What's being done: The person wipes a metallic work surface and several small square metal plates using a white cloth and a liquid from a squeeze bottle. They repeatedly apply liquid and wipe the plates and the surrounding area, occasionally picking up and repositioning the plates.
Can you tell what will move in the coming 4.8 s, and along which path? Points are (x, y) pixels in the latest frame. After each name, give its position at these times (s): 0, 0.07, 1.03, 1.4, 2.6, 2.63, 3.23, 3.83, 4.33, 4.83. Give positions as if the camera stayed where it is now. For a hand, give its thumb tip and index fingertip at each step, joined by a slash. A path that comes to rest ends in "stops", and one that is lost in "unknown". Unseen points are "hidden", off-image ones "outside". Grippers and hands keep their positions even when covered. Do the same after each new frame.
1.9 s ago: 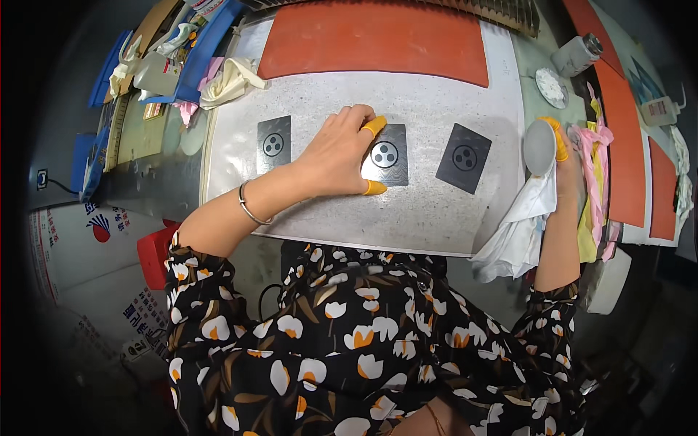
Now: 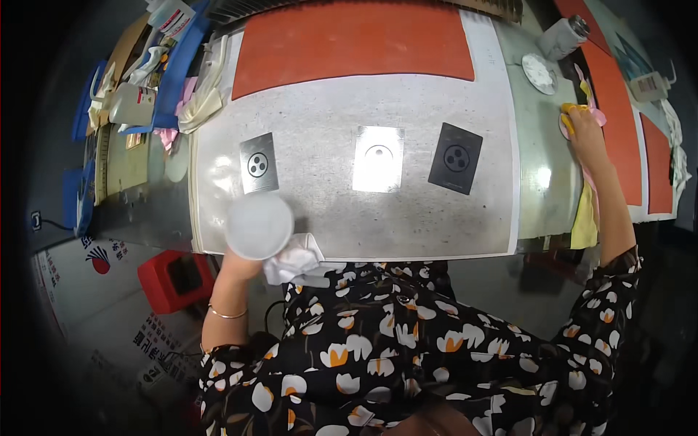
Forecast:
round grey disc: (258, 226) (277, 222) (365, 217) (342, 225) (367, 248) (368, 246) (376, 243) (356, 238) stops
white cloth: (294, 261) (304, 262) (383, 268) (354, 266) hidden hidden hidden hidden hidden hidden
pink cloth: (590, 147) (591, 147) (459, 254) (548, 225) (580, 61) (582, 80) (490, 238) (490, 236) (466, 245) (453, 255)
left hand: (284, 237)/(282, 215) (297, 237)/(291, 208) (390, 231)/(398, 216) (359, 245)/(367, 222) (369, 254)/(380, 222) (368, 255)/(378, 223) (369, 247)/(378, 215) (353, 243)/(363, 211) stops
right hand: (569, 121)/(567, 108) (571, 121)/(568, 109) (402, 243)/(417, 215) (590, 151)/(590, 135) (582, 53)/(581, 44) (582, 61)/(581, 52) (407, 178)/(410, 174) (408, 172)/(410, 167) (401, 178)/(405, 174) (386, 190)/(392, 190)

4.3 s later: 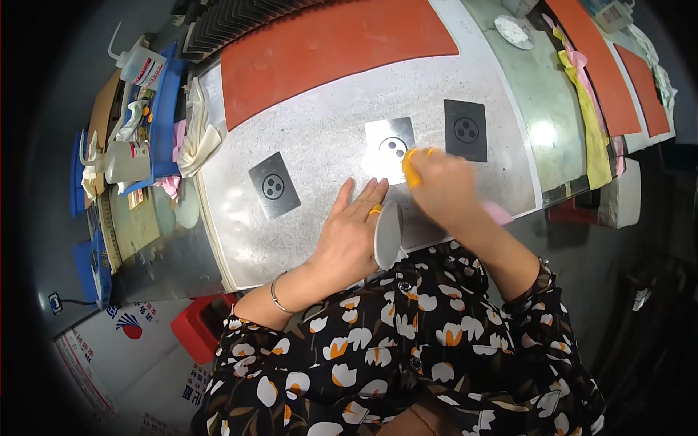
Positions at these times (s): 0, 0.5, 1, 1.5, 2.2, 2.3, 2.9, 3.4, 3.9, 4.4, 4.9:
round grey disc: (387, 235) (386, 230) (378, 244) (379, 245) (382, 236) (382, 237) (275, 262) (268, 260) (273, 265) (273, 263) (290, 272)
pink cloth: (494, 213) (485, 225) (481, 225) (481, 227) (485, 223) (483, 223) (483, 221) (481, 222) (479, 223) (481, 223) (336, 181)
left hand: (383, 241)/(386, 205) (382, 244)/(384, 207) (381, 250)/(383, 218) (381, 252)/(380, 223) (390, 246)/(383, 212) (388, 247)/(380, 210) (297, 261)/(273, 226) (285, 257)/(270, 237) (286, 258)/(275, 242) (285, 256)/(274, 244) (302, 275)/(286, 245)
right hand: (414, 165)/(418, 160) (404, 181)/(409, 179) (433, 174)/(439, 165) (426, 198)/(428, 184) (426, 186)/(428, 175) (425, 186)/(428, 179) (450, 180)/(450, 171) (456, 173)/(455, 166) (454, 174)/(454, 166) (456, 172)/(456, 164) (277, 142)/(281, 142)

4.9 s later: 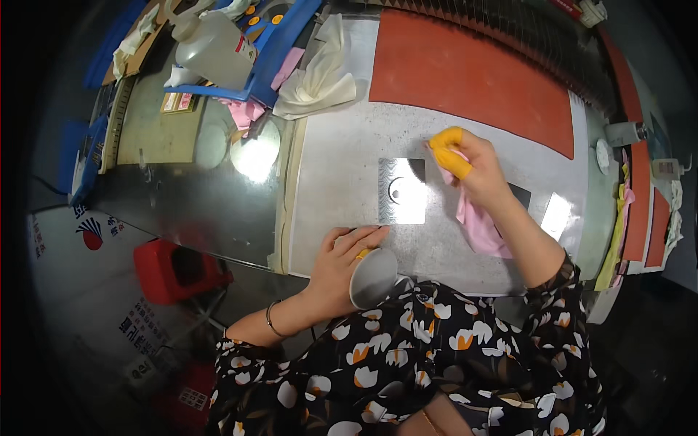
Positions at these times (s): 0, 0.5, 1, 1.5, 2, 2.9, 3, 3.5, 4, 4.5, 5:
round grey disc: (373, 279) (339, 277) (316, 267) (303, 261) (348, 283) (341, 292) (341, 291) (327, 284) (316, 273) (313, 267) (443, 284)
white cloth: (390, 286) (386, 293) (373, 284) (356, 282) (399, 284) (389, 286) (389, 286) (383, 285) (371, 279) (362, 285) (476, 292)
pink cloth: (478, 223) (521, 261) (521, 271) (519, 276) (505, 294) (482, 301) (482, 300) (479, 299) (492, 273) (520, 295) (603, 252)
left hand: (380, 285)/(383, 253) (368, 269)/(363, 245) (342, 256)/(334, 244) (332, 259)/(319, 242) (373, 271)/(361, 260) (371, 288)/(363, 270) (371, 288)/(363, 269) (357, 286)/(354, 269) (350, 275)/(346, 258) (339, 265)/(330, 250) (467, 288)/(465, 278)
right hand: (435, 155)/(433, 154) (500, 225)/(495, 221) (528, 265)/(524, 260) (516, 275)/(516, 270) (508, 270)/(509, 267) (508, 269)/(511, 265) (508, 268)/(511, 265) (497, 269)/(503, 266) (490, 272)/(499, 269) (536, 266)/(541, 263) (609, 202)/(612, 195)

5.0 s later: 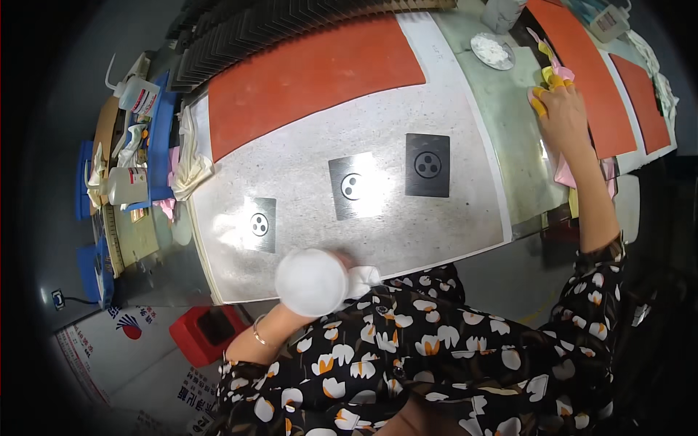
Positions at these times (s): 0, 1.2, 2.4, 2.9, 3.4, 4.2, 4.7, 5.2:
metal plate with three-hole circle: (353, 185) (353, 185) (353, 185) (358, 192) outside hidden hidden hidden
round grey disc: (312, 282) (428, 277) (364, 230) (499, 174) (480, 161) (500, 144) (496, 138) (496, 139)
white cloth: (363, 280) hidden (448, 241) (509, 239) (510, 219) (527, 200) (523, 212) (524, 210)
pink cloth: (563, 163) (569, 127) stops
left hand: (345, 279)/(344, 269) (442, 303)/(437, 231) (329, 230)/(320, 153) (358, 230)/(344, 153) outside outside (391, 220)/(378, 137) (397, 219)/(383, 139)
right hand: (539, 98)/(539, 88) (426, 267)/(433, 252) (363, 235)/(377, 226) (490, 174)/(490, 166) (474, 157)/(467, 153) (502, 135)/(490, 135) (501, 117)/(482, 119) (496, 126)/(482, 127)

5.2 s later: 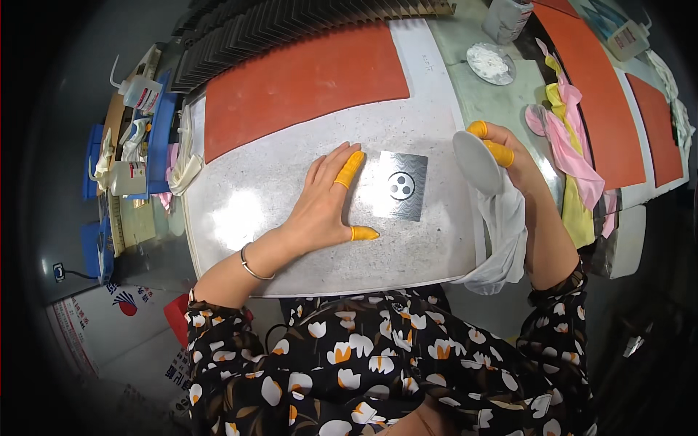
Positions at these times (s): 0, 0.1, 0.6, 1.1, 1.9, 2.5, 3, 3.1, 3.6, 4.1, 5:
metal plate with three-hole circle: (242, 219) (242, 219) (242, 219) (242, 219) (242, 219) (234, 246) outside outside hidden hidden hidden
metal plate with three-hole circle: (401, 186) (401, 186) (401, 186) (400, 186) (327, 199) stops
round grey disc: (478, 162) (477, 162) (475, 164) (477, 164) (486, 166) (487, 157) (467, 169) (465, 173) (469, 185) (478, 174) (351, 249)
white cloth: (501, 242) (499, 241) (501, 242) (500, 240) (501, 243) (503, 241) (497, 242) (493, 246) (502, 240) (498, 242) (406, 306)
left hand: (369, 235)/(360, 154) (369, 235)/(360, 154) (369, 236)/(361, 156) (394, 236)/(388, 150) (302, 249)/(271, 171) (248, 266)/(230, 211) (247, 9)/outside outside outside outside (316, 271)/(304, 232)
right hand: (479, 148)/(465, 148) (476, 146)/(464, 147) (474, 149)/(466, 149) (477, 149)/(468, 151) (491, 149)/(477, 148) (490, 139)/(477, 134) (467, 157)/(460, 153) (464, 162)/(457, 158) (463, 186)/(460, 176) (480, 166)/(473, 160) (348, 255)/(366, 238)

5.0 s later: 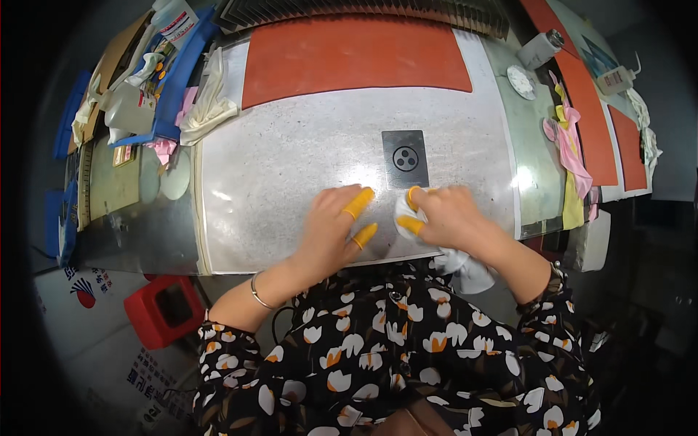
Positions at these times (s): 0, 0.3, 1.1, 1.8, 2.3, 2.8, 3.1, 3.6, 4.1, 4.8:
metal plate with three-hole circle: (406, 159) (403, 159) (414, 133) outside outside hidden hidden hidden hidden hidden
round grey disc: (407, 216) (492, 182) (512, 170) (509, 175) (506, 184) (509, 159) (345, 159) (143, 178) (152, 192) hidden
white cloth: (462, 268) (498, 237) (512, 231) (509, 232) (512, 231) (506, 227) (383, 244) (185, 251) (162, 213) (162, 213)
cream cloth: (207, 112) (207, 112) (207, 112) (207, 112) (207, 112) (207, 112) (207, 112) (197, 92) (267, 147) (532, 196)
left hand: (372, 237)/(367, 193) (397, 190)/(395, 121) (388, 180)/(377, 97) outside outside (457, 127)/(447, 81) (380, 177)/(378, 152) (156, 189)/(146, 177) (255, 142)/(261, 120) (458, 7)/(453, 11)
right hand: (406, 221)/(421, 206) (489, 181)/(494, 173) (511, 167)/(508, 159) (504, 175)/(505, 165) (505, 187)/(503, 179) (509, 154)/(505, 150) (362, 156)/(355, 140) (194, 131)/(195, 118) (259, 97)/(250, 106) (560, 163)/(552, 155)

